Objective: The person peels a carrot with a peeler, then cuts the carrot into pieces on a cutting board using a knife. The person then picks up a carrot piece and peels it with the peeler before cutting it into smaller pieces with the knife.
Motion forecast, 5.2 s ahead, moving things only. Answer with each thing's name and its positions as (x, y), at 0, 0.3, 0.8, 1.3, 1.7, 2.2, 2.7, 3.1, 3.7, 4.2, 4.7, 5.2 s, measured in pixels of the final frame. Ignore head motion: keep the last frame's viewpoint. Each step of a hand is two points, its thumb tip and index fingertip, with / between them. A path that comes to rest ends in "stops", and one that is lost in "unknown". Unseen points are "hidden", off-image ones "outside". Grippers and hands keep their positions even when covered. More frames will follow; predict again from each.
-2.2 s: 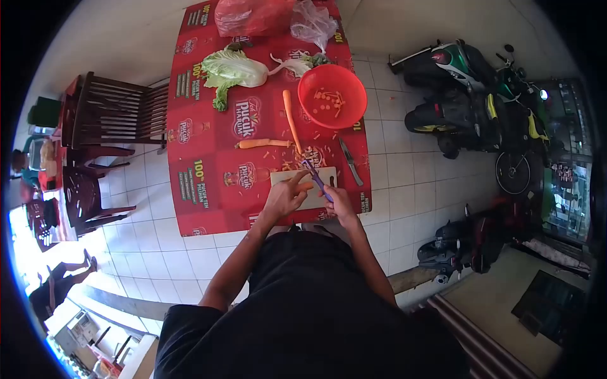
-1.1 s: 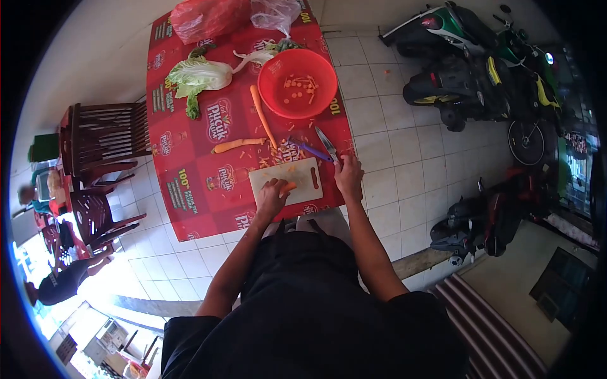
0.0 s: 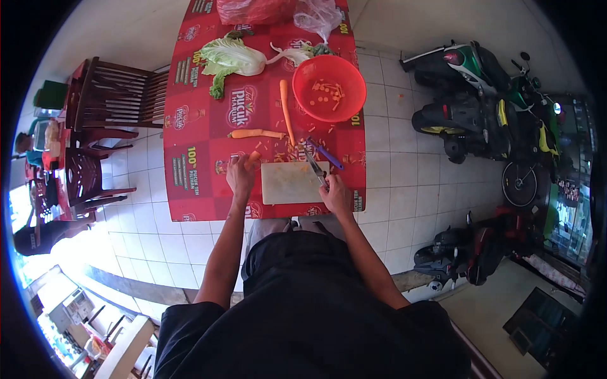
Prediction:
kitchen knife: (318, 171) (311, 164) (305, 156) (305, 161) (302, 180) (296, 186) (298, 191) stops
short peeled carrot piece: (253, 157) (243, 156) (237, 161) (240, 157) (277, 197) stops
left hand: (253, 163)/(247, 156) (244, 161)/(239, 152) (252, 178)/(239, 166) (242, 162)/(234, 156) (284, 201)/(273, 199) (281, 201)/(271, 202) stops
right hand: (323, 186)/(329, 180) (323, 178)/(326, 171) (317, 165)/(319, 156) (315, 170)/(318, 166) (312, 184)/(315, 183) (302, 190)/(308, 187) (303, 194)/(311, 192) (306, 195)/(313, 192) (307, 196)/(313, 193) (305, 197)/(312, 192) stops

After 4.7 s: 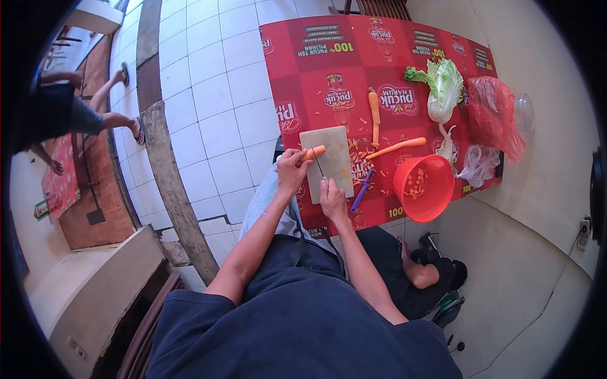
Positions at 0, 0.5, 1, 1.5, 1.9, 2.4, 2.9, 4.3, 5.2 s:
purple peeler: (361, 190) (361, 190) (361, 190) (361, 190) (361, 190) (361, 190) (361, 190) (367, 209) (331, 117)
kitchen knife: (322, 172) (320, 174) (317, 172) (318, 169) (316, 169) (316, 168) (324, 172) (351, 193) (351, 193)
short peeled carrot piece: (312, 153) (312, 152) (311, 152) (311, 150) (311, 151) (309, 150) (312, 143) (348, 123) (348, 123)
left hand: (309, 160)/(306, 149) (308, 159)/(305, 147) (309, 160)/(304, 148) (308, 158)/(305, 146) (308, 156)/(305, 144) (307, 155)/(306, 144) (315, 148)/(312, 137) (331, 116)/(316, 113) (287, 105)/(286, 107)
right hand: (323, 181)/(326, 187) (318, 178)/(324, 185) (316, 176)/(320, 184) (317, 172)/(318, 182) (313, 171)/(316, 181) (315, 170)/(316, 181) (322, 176)/(323, 184) (355, 216)/(359, 222) (328, 129)/(333, 133)

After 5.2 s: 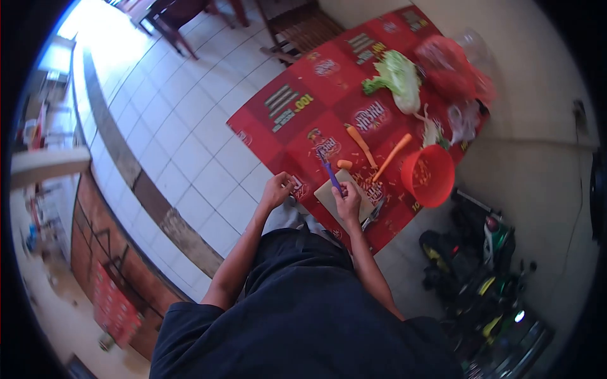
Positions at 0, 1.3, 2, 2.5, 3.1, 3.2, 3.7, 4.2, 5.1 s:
purple peeler: (330, 172) (287, 159) (403, 191) (393, 198) (370, 186) (370, 186) (389, 197) (382, 194) (240, 81)
short carrot chunk: hidden (351, 209) (361, 212) (367, 213) (353, 202) (351, 197) (387, 193) (388, 179) (182, 49)
left hand: (293, 183)/(293, 184) (278, 197)/(277, 201) (356, 214)/(366, 208) (355, 211)/(359, 208) (344, 202)/(346, 201) (340, 197)/(345, 196) (373, 192)/(376, 186) (367, 187)/(367, 170) (198, 62)/(217, 59)
right hand: (334, 186)/(339, 186) (291, 170)/(291, 181) (395, 202)/(386, 202) (388, 211)/(380, 212) (369, 203)/(364, 202) (372, 206)/(367, 207) (397, 217)/(395, 217) (391, 217)/(386, 213) (237, 84)/(243, 89)

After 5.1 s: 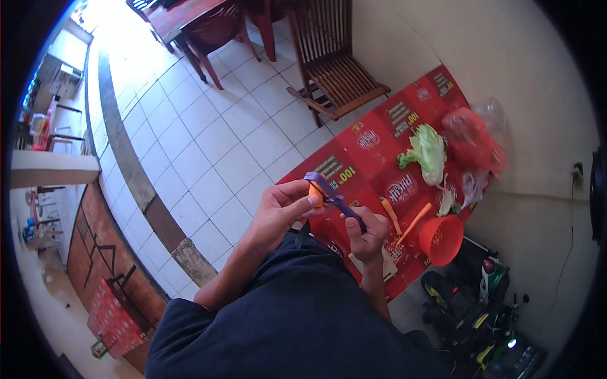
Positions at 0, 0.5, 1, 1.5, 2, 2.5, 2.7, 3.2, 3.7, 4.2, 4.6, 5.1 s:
purple peeler: (336, 199) (293, 162) (300, 155) (305, 171) (296, 193) (301, 202) (328, 185) (328, 202) (327, 200) (321, 203) (316, 204) (335, 187)
short carrot chunk: (316, 194) (245, 155) (250, 175) (256, 193) (264, 196) (275, 198) (280, 204) (294, 207) (290, 206) (287, 197) (287, 199) (280, 206)
left hand: (316, 193)/(322, 181) (253, 164)/(267, 162) (251, 184)/(268, 179) (257, 198)/(271, 191) (265, 200)/(276, 193) (276, 204)/(287, 196) (283, 209)/(292, 201) (295, 209)/(305, 200) (291, 207)/(301, 199) (287, 202)/(298, 194) (290, 206)/(298, 197) (292, 222)/(289, 200)
right hand: (345, 216)/(344, 215) (303, 174)/(309, 173) (311, 169)/(317, 167) (319, 183)/(323, 181) (314, 202)/(321, 198) (321, 208)/(328, 203) (343, 199)/(349, 195) (345, 214)/(351, 206) (342, 213)/(347, 206) (336, 213)/(341, 206) (333, 215)/(338, 209) (347, 203)/(350, 199)

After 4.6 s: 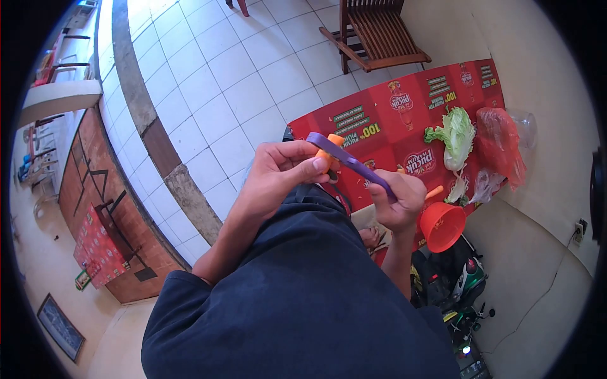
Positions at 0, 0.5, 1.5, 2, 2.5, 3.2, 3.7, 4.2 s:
purple peeler: (351, 162) (377, 148) (364, 160) (351, 156) (360, 140) (370, 144) (339, 151) (342, 140)
short carrot chunk: (329, 152) (320, 160) (314, 147) (311, 149) (310, 140) (318, 145) (286, 139) (274, 126)
left hand: (323, 159)/(332, 148) (321, 180)/(322, 150) (320, 163)/(311, 138) (314, 159)/(306, 141) (305, 155)/(307, 147) (309, 161)/(316, 155) (295, 152)/(277, 127) (258, 119)/(270, 92)
right hand: (369, 180)/(375, 175) (388, 171)/(390, 167) (373, 185)/(375, 180) (366, 179)/(366, 177) (371, 170)/(372, 169) (382, 173)/(384, 171) (358, 175)/(360, 169) (355, 167)/(359, 163)

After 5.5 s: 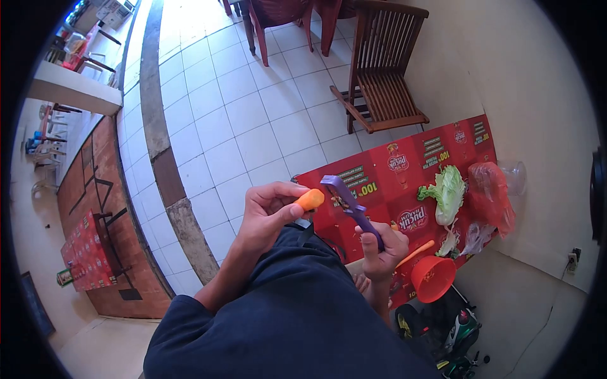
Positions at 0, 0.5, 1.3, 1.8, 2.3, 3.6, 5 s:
purple peeler: (353, 208) (344, 218) (347, 214) (347, 220) (349, 235) (407, 245) (406, 248)
short carrot chunk: (309, 200) (303, 204) (307, 195) (316, 221) (332, 224) (363, 250) (370, 224)
left hand: (297, 210)/(305, 193) (306, 216)/(302, 190) (298, 192)/(305, 170) (314, 228)/(325, 199) (327, 231)/(339, 210) (360, 260)/(364, 244) (369, 228)/(372, 221)
right hand: (363, 233)/(361, 225) (355, 235)/(358, 228) (356, 236)/(357, 232) (359, 237)/(364, 234) (368, 246)/(373, 244) (407, 254)/(409, 254) (371, 285)/(373, 286)

